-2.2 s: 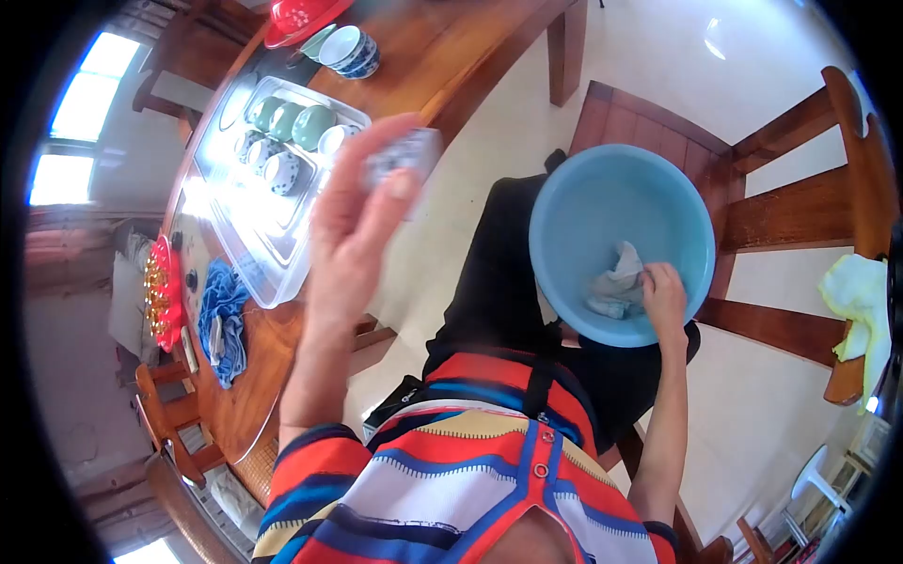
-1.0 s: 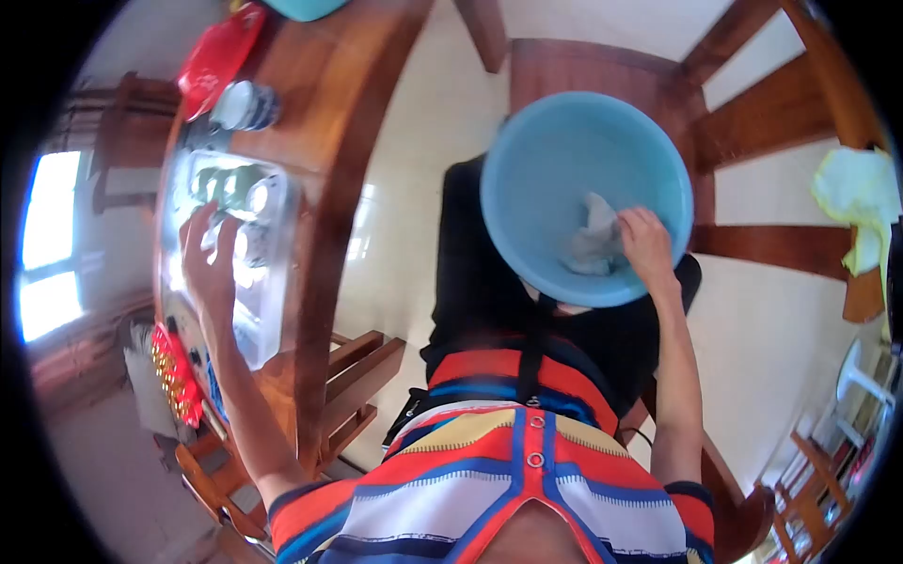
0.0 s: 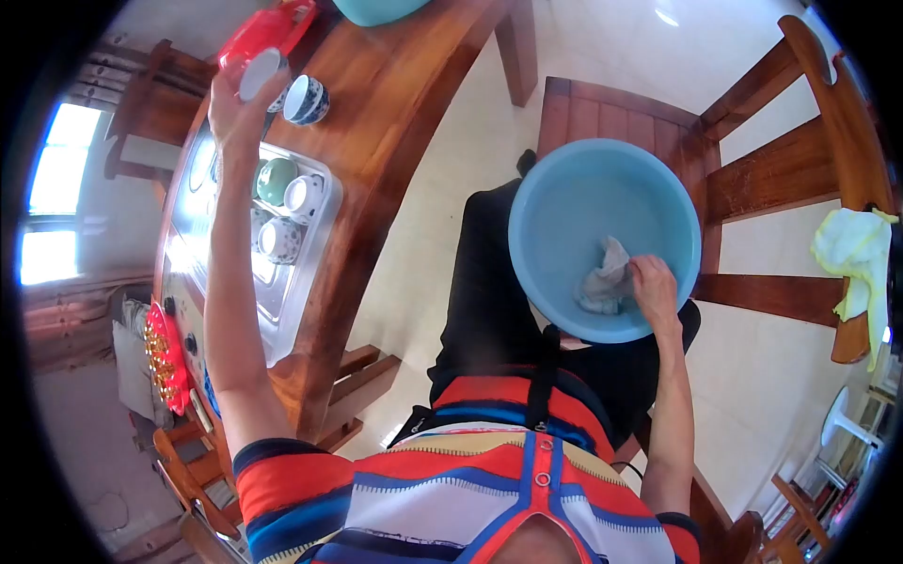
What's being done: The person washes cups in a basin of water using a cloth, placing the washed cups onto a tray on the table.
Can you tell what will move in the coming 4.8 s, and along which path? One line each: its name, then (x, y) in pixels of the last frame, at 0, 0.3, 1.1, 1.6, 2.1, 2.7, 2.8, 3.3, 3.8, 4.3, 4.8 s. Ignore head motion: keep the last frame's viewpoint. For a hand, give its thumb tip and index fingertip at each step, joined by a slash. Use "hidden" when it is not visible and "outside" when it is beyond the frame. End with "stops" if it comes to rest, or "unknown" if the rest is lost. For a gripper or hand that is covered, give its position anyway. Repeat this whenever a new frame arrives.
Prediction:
blue and white patterned teacup: (262, 76) (530, 82) (582, 247) (582, 235) (585, 237) (580, 248) (586, 244) (576, 240) (576, 243) (587, 236) (578, 234)
left hand: (284, 69)/(242, 59) (545, 117)/(542, 51) (581, 268)/(585, 228) (581, 260)/(578, 220) (594, 223)/(585, 222) (588, 220)/(587, 236) (595, 225)/(593, 229) (587, 217)/(587, 221) (584, 215)/(581, 223) (599, 230)/(600, 223) (591, 215)/(586, 216)
right hand: (638, 268)/(636, 265) (636, 268)/(637, 266) (592, 252)/(599, 236) (602, 236)/(602, 227) (593, 259)/(591, 230) (590, 261)/(584, 240) (594, 251)/(589, 237) (592, 265)/(583, 243) (592, 241)/(588, 228) (601, 251)/(591, 232) (603, 260)/(595, 247)

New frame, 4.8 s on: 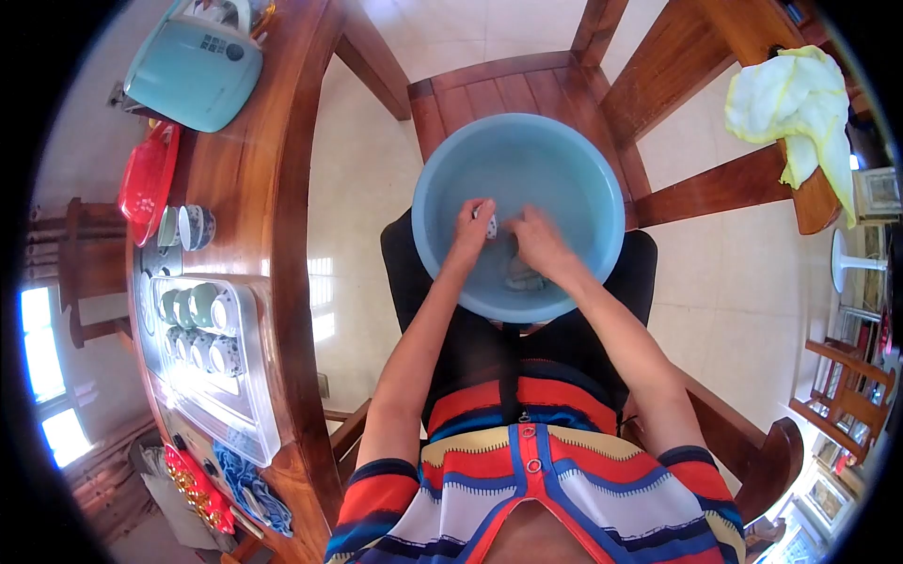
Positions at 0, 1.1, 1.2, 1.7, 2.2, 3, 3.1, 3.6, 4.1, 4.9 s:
blue and white patterned teacup: (488, 224) (489, 219) (490, 223) (499, 231) (496, 222) (510, 220) (508, 220) (486, 221) (499, 221) (507, 217)
gray washcloth: (523, 268) (529, 258) (527, 256) (526, 260) (520, 259) (529, 255) (530, 252) (542, 251) (525, 257) (531, 255)
left hand: (490, 201)/(490, 202) (510, 228)/(490, 204) (508, 236)/(482, 207) (503, 230)/(487, 217) (505, 232)/(500, 220) (517, 233)/(514, 228) (512, 225)/(513, 220) (484, 215)/(489, 214) (503, 226)/(499, 223) (505, 216)/(509, 215)
right hand: (522, 237)/(510, 229) (523, 222)/(519, 208) (530, 216)/(529, 202) (523, 226)/(515, 213) (509, 224)/(504, 211) (522, 204)/(510, 200) (527, 203)/(514, 200) (500, 232)/(491, 214) (527, 211)/(522, 202) (526, 209)/(518, 199)

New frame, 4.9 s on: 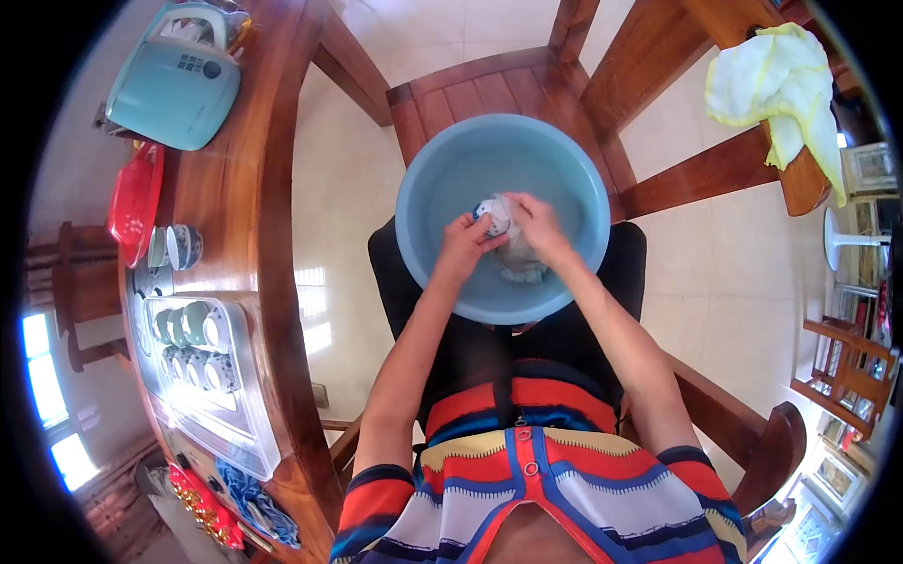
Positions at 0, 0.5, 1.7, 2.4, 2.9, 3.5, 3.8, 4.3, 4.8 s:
blue and white patterned teacup: (491, 217) (481, 220) (503, 236) (498, 236) (488, 234) (483, 236) (480, 226) (479, 226) (480, 237)
gray washcloth: (518, 254) (509, 259) (529, 263) (528, 261) (515, 268) (509, 266) (514, 262) (509, 265) (510, 274)
left hand: (489, 216)/(493, 215) (482, 215)/(482, 214) (512, 251)/(508, 242) (491, 217)/(497, 217) (478, 212)/(491, 216) (471, 209)/(489, 220) (480, 213)/(482, 205) (490, 223)/(480, 213) (470, 211)/(478, 211)
right hand: (510, 208)/(501, 199) (505, 220)/(494, 207) (512, 219)/(504, 214) (509, 226)/(505, 214) (498, 246)/(491, 219) (492, 247)/(487, 221) (495, 242)/(489, 216) (506, 233)/(502, 215) (496, 252)/(479, 230)

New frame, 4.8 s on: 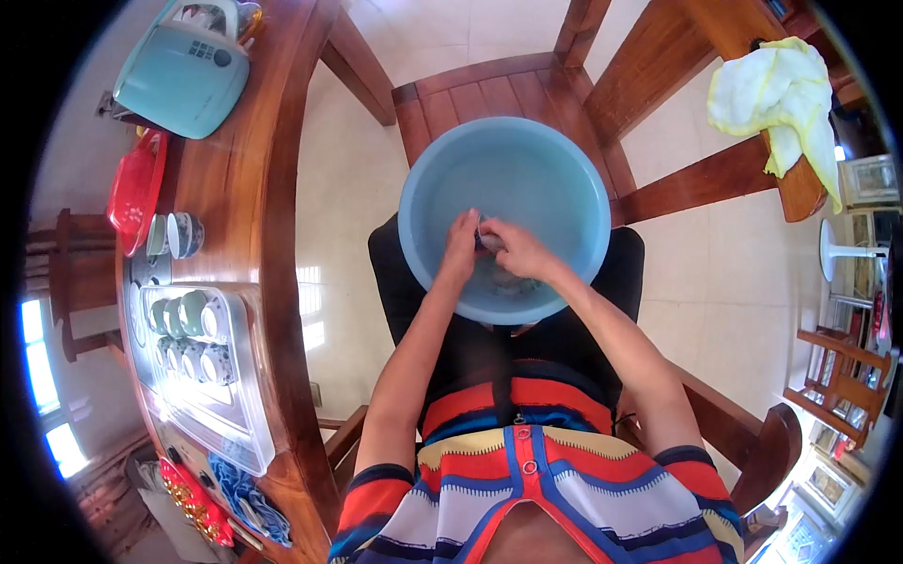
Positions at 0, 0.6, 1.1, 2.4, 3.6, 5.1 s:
blue and white patterned teacup: (481, 237) (483, 223) (489, 240) (486, 238) (488, 231) (491, 221)
gray washcloth: (511, 275) (510, 262) (509, 269) (510, 272) (514, 273) (509, 256)
left hand: (472, 211)/(481, 211) (494, 227)/(482, 208) (491, 248)/(477, 228) (497, 248)/(470, 211) (498, 244)/(474, 213) (494, 214)/(492, 210)
right hand: (498, 252)/(481, 230) (505, 232)/(496, 218) (506, 239)/(492, 222) (493, 238)/(480, 230) (499, 233)/(493, 225) (503, 225)/(492, 225)

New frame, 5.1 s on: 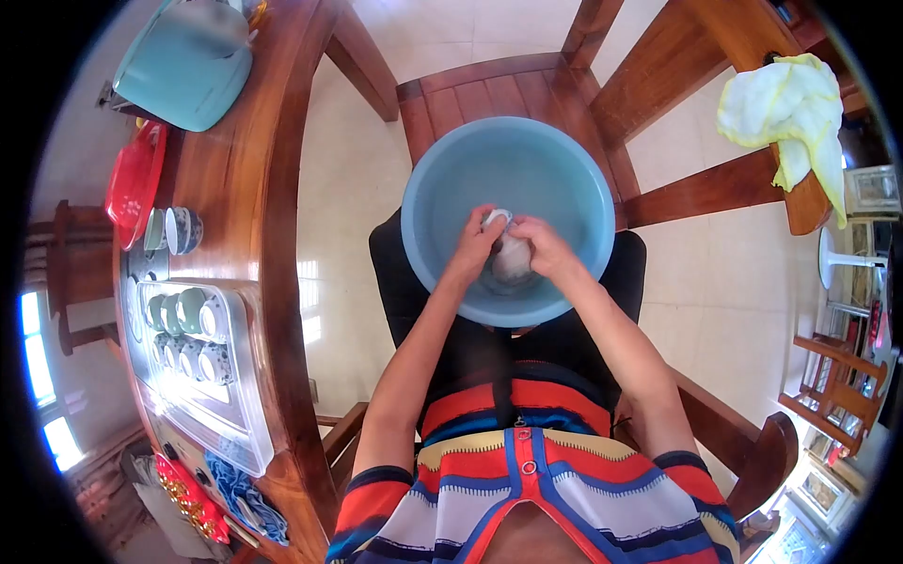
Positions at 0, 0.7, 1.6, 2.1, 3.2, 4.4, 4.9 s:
blue and white patterned teacup: (495, 221) (489, 220) (487, 224) (487, 233) hidden (521, 235) (530, 242)
gray washcloth: (512, 258) (514, 274) (495, 233) stops
white towel with yellow edging: (787, 116) (787, 116) (787, 116) (769, 100) (505, 252) (539, 250) (555, 242)
left hand: (499, 215)/(496, 211) (494, 236)/(492, 216) (484, 213)/(485, 207) (482, 219)/(488, 215) (501, 231)/(515, 227) (516, 233)/(526, 238) (528, 245)/(539, 246)
right hand: (507, 227)/(496, 226) (516, 247)/(509, 237) (532, 239)/(525, 220) (783, 66)/(810, 44) (492, 231)/(493, 211) (546, 220)/(538, 215) (567, 214)/(549, 214)

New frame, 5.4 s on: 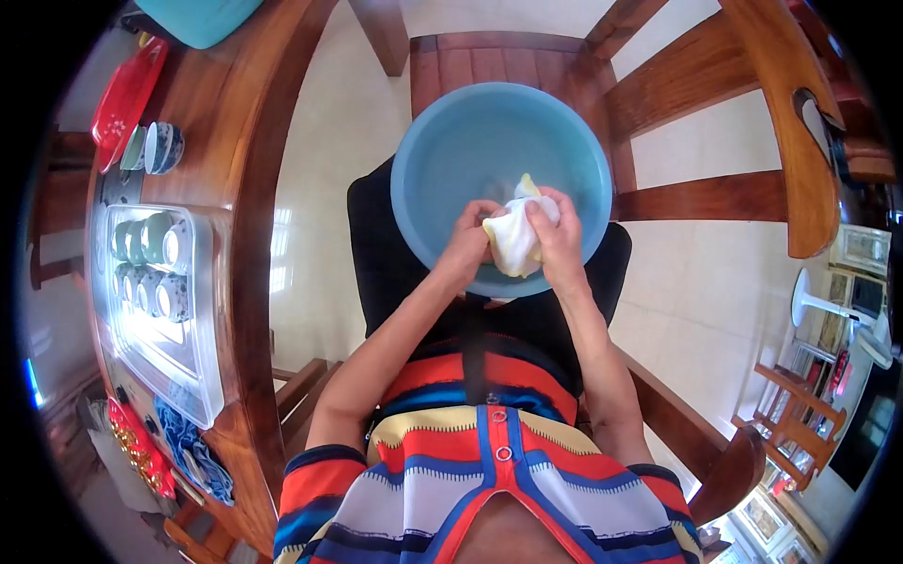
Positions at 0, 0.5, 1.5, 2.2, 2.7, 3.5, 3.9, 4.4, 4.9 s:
blue and white patterned teacup: (510, 215) (495, 219) hidden hidden (504, 213) (96, 289) (99, 315) (124, 306) (132, 315)
white towel with yellow edging: (516, 231) (499, 237) (506, 237) (504, 243) (536, 216) (538, 202) (531, 210) (522, 218) (531, 216)
left hand: (502, 209)/(503, 217) (489, 203)/(511, 204) (486, 201)/(502, 207) (490, 200)/(520, 210) (495, 183)/(518, 189) (104, 282)/(97, 259) (101, 301)/(94, 308) (131, 303)/(116, 300) (133, 305)/(118, 304)
right hand: (535, 202)/(537, 191) (505, 229)/(510, 202) (508, 215)/(515, 195) (505, 222)/(508, 196) (562, 194)/(546, 179) (560, 184)/(535, 175) (546, 190)/(524, 178) (531, 194)/(513, 181) (545, 193)/(527, 175)

